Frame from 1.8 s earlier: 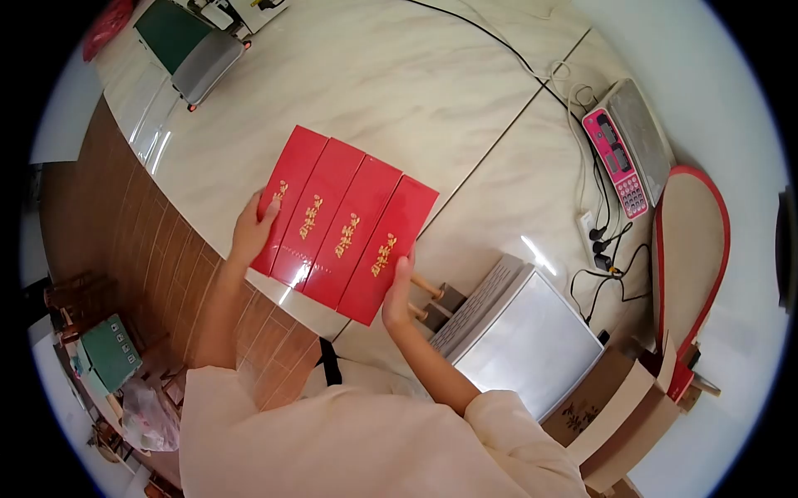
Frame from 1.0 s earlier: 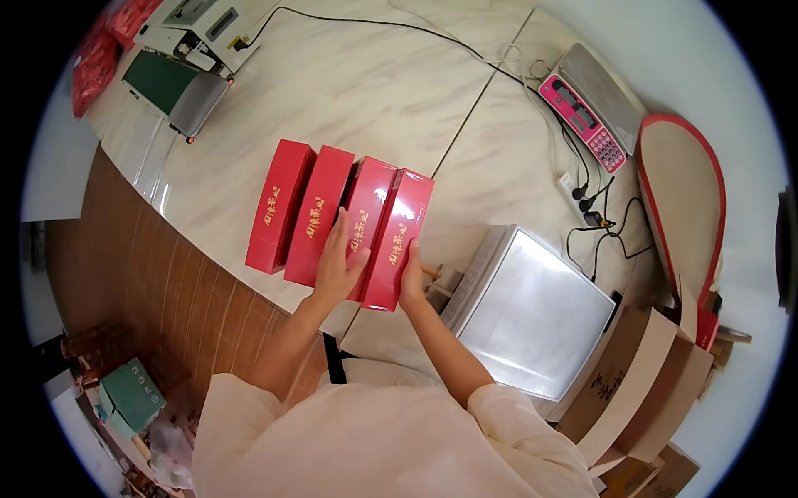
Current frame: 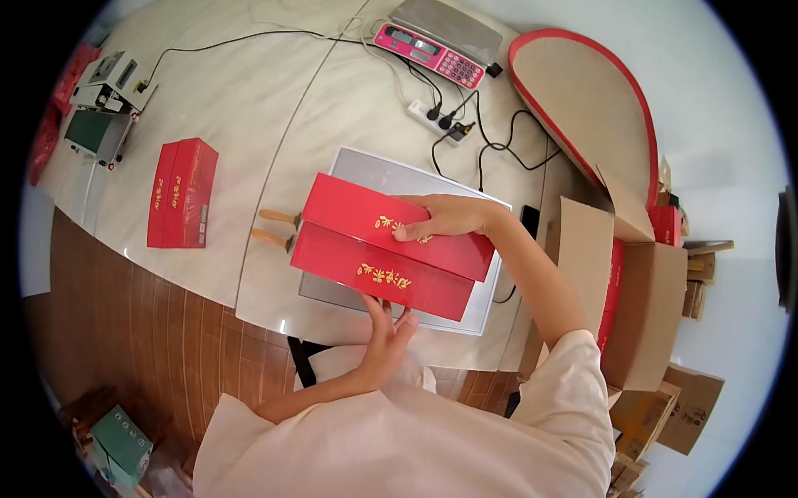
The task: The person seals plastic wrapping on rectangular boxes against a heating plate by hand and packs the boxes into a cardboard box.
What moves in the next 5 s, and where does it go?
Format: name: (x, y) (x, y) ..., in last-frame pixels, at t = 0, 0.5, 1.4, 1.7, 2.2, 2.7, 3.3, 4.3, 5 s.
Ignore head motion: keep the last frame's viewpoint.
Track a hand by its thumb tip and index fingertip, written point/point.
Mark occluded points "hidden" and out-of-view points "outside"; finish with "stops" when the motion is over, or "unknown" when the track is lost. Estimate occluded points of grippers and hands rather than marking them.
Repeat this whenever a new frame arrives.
red plastic-wrapped box: (382, 274) (410, 285) (409, 286) (411, 286) (461, 306) (378, 277) (396, 274) (398, 281) (387, 282)
red plastic-wrapped box: (399, 227) (425, 245) (421, 243) (421, 243) (471, 261) (381, 229) (400, 226) (409, 231) (406, 231)
left hand: (415, 317)/(363, 275) (367, 297)/(339, 277) (351, 225)/(353, 226) (352, 224)/(356, 225) (402, 243)/(406, 251) (305, 221)/(321, 229) (324, 205)/(326, 210) (297, 238)/(305, 222) (377, 290)/(353, 268)
right hand: (390, 238)/(386, 211) (437, 242)/(437, 198) (498, 255)/(488, 239) (499, 256)/(488, 240) (559, 263)/(546, 249) (475, 226)/(458, 212) (486, 239)/(467, 229) (495, 241)/(492, 230) (363, 233)/(364, 214)

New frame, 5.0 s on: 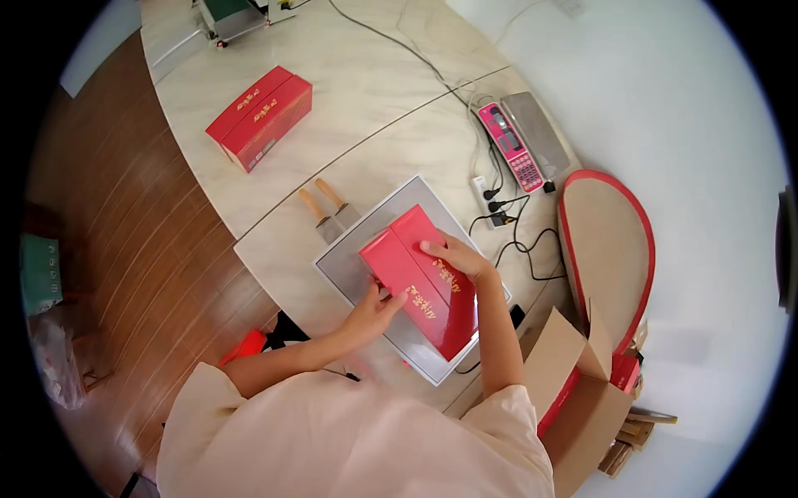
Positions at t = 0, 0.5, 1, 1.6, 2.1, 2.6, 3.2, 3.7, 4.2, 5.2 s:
red plastic-wrapped box: (409, 293) (478, 281) (475, 288) (476, 288) (477, 289) (478, 288) (432, 275) (415, 308) (413, 322) (458, 352)
red plastic-wrapped box: (440, 265) (513, 306) (504, 322) (504, 321) (502, 321) (503, 321) (469, 314) (455, 287) (437, 291) (478, 322)
left hand: (403, 293)/(384, 268) (471, 332)/(451, 268) (445, 263)/(453, 247) (495, 265)/(500, 244) (493, 265)/(499, 241) (494, 264)/(501, 240) (431, 269)/(424, 265) (411, 324)/(378, 275) (412, 343)/(370, 304) (425, 275)/(413, 280)
right hand: (420, 244)/(417, 234) (477, 336)/(504, 316) (534, 356)/(532, 327) (535, 318)/(541, 298) (535, 318)/(539, 298) (535, 317)/(539, 296) (472, 321)/(460, 308) (473, 286)/(450, 283) (460, 280)/(439, 272) (549, 363)/(534, 342)

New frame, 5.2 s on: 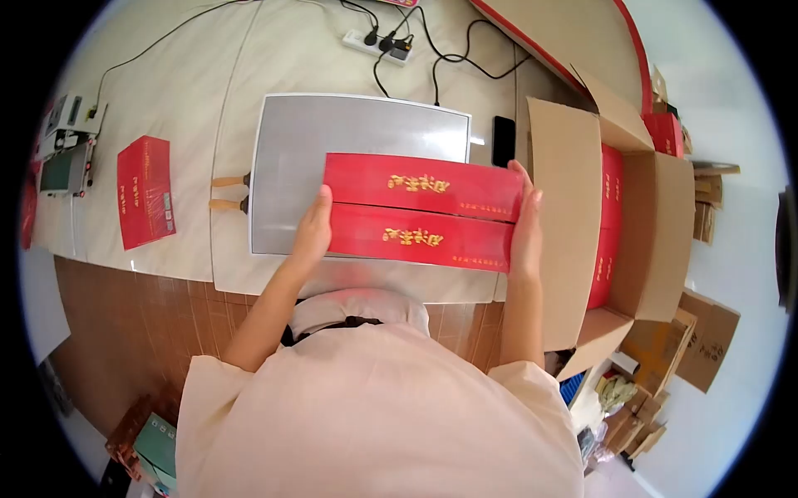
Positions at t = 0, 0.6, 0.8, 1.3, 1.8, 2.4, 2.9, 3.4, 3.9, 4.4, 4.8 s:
red plastic-wrapped box: (419, 238) (266, 227) (298, 220) (379, 224) (341, 216) (335, 216) (343, 147) (335, 170) stops
red plastic-wrapped box: (421, 186) (263, 178) (298, 164) (393, 175) (355, 167) (373, 163) (426, 142) (421, 165) stops
left hand: (321, 187)/(333, 191) (175, 197)/(195, 197) (199, 184)/(220, 182) (290, 162)/(316, 167) (209, 212)/(219, 194) (338, 223)/(296, 191) (329, 249)/(298, 171) (279, 248)/(276, 178) outside unknown
right hand: (544, 187)/(512, 164) (347, 150)/(338, 138) (399, 155)/(383, 144) (487, 190)/(473, 178) (468, 146)/(460, 131) (344, 157)/(352, 123) (430, 232)/(439, 172) (474, 222)/(465, 160) outside outside (556, 288)/(525, 239)

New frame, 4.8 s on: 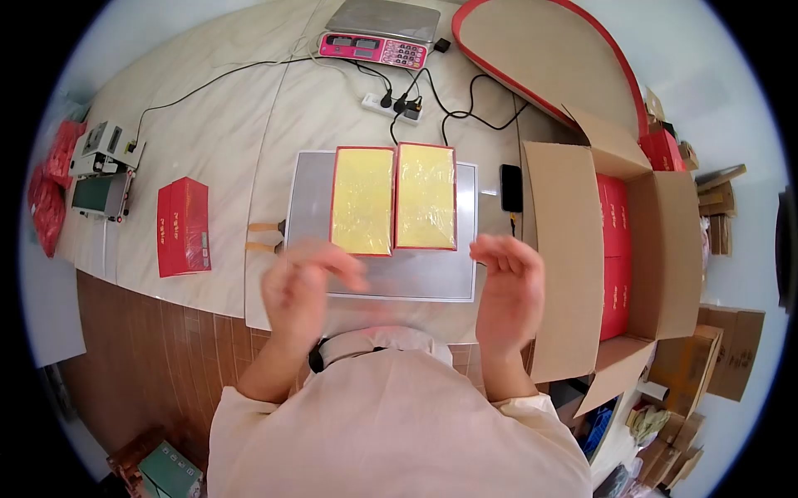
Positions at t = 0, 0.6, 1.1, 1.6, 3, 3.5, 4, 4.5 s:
red plastic-wrapped box: (363, 202) (358, 207) (352, 212) (353, 215) (211, 375) (209, 383) (191, 390) (236, 279)
red plastic-wrapped box: (426, 197) (425, 202) (419, 208) (421, 209) (286, 268) (305, 316) (319, 280) (536, 274)
left hand: (309, 272)/(339, 243) (324, 211)/(330, 199) (292, 213)/(309, 212) (327, 207)/(337, 195) (199, 381)/(213, 346) (198, 383)/(203, 350) (183, 381)/(184, 355) (211, 276)/(236, 258)
right hand: (534, 277)/(504, 242) (455, 213)/(446, 206) (464, 221)/(455, 218) (443, 201)/(434, 194) (321, 288)/(305, 225) (304, 322)/(273, 316) (332, 300)/(304, 259) (536, 268)/(516, 255)

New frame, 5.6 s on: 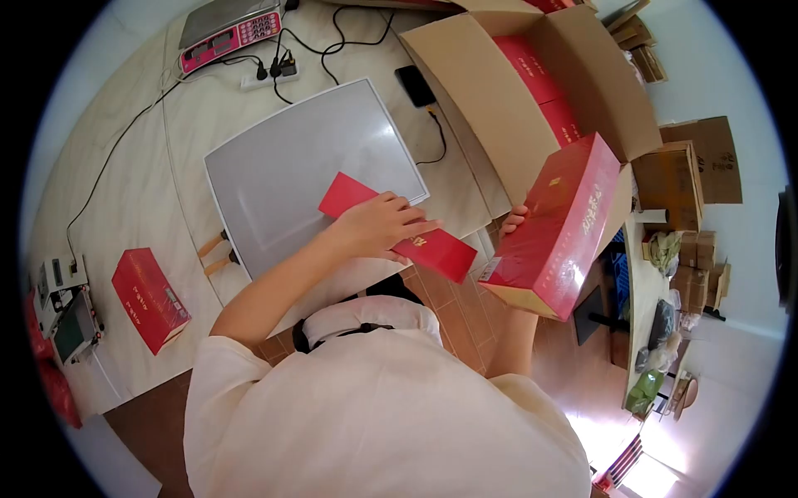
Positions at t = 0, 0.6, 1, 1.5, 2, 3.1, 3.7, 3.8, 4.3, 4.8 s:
red plastic-wrapped box: (397, 229) (221, 186) (161, 333) (212, 362) (309, 341) (336, 290) (306, 305) stops
red plastic-wrapped box: (555, 228) (521, 215) (354, 217) (311, 211) (293, 197) (348, 213) (332, 210) (320, 223) (323, 177) (233, 210)
left hand: (402, 263)/(438, 223) (166, 216)/(193, 180) (156, 370)/(151, 326) (206, 403)/(204, 375) (331, 346)/(296, 322) (355, 302)/(335, 275) (279, 280)/(269, 249) (273, 274)/(263, 240) (264, 315)/(257, 301) (233, 329)/(231, 312)
right hand: (547, 219)/(524, 206) (556, 220)/(523, 200) (357, 211)/(349, 162) (306, 208)/(291, 175) (324, 220)/(278, 180) (375, 239)/(337, 196) (370, 193)/(325, 203) (366, 191)/(326, 197) (322, 201)/(310, 155) (227, 200)/(234, 194)

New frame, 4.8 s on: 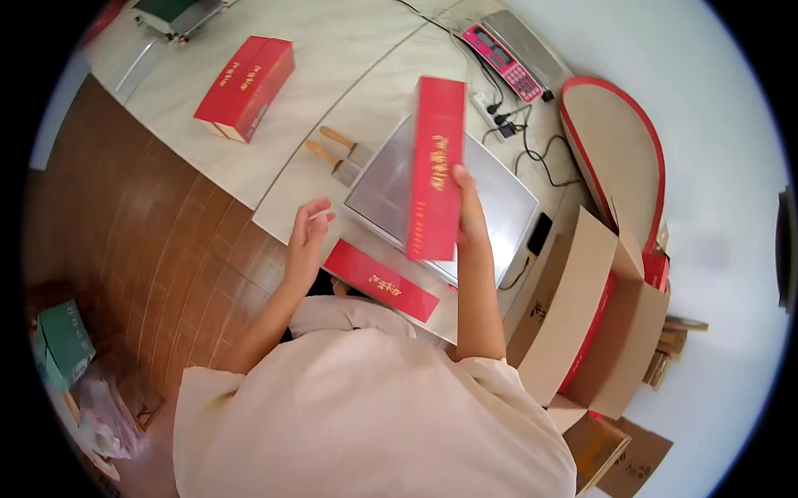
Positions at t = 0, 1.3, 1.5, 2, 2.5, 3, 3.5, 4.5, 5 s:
red plastic-wrapped box: (436, 168) (457, 223) (459, 234) (498, 262) (474, 267) (475, 220) (454, 237) (460, 208) (463, 209)
left hand: (320, 214)/(327, 200) (445, 213)/(423, 169) (445, 219)/(436, 185) (457, 225)/(451, 191) (451, 264)/(463, 234) (443, 194)/(446, 166) (433, 207)/(427, 192) (382, 198)/(369, 177) (368, 209)/(368, 196)
right hand: (457, 165)/(441, 159) (510, 243)/(516, 218) (527, 237)/(498, 218) (502, 284)/(530, 244) (453, 277)/(492, 246) (454, 224)/(491, 196) (493, 233)/(461, 217) (449, 239)/(485, 191) (544, 210)/(545, 204)

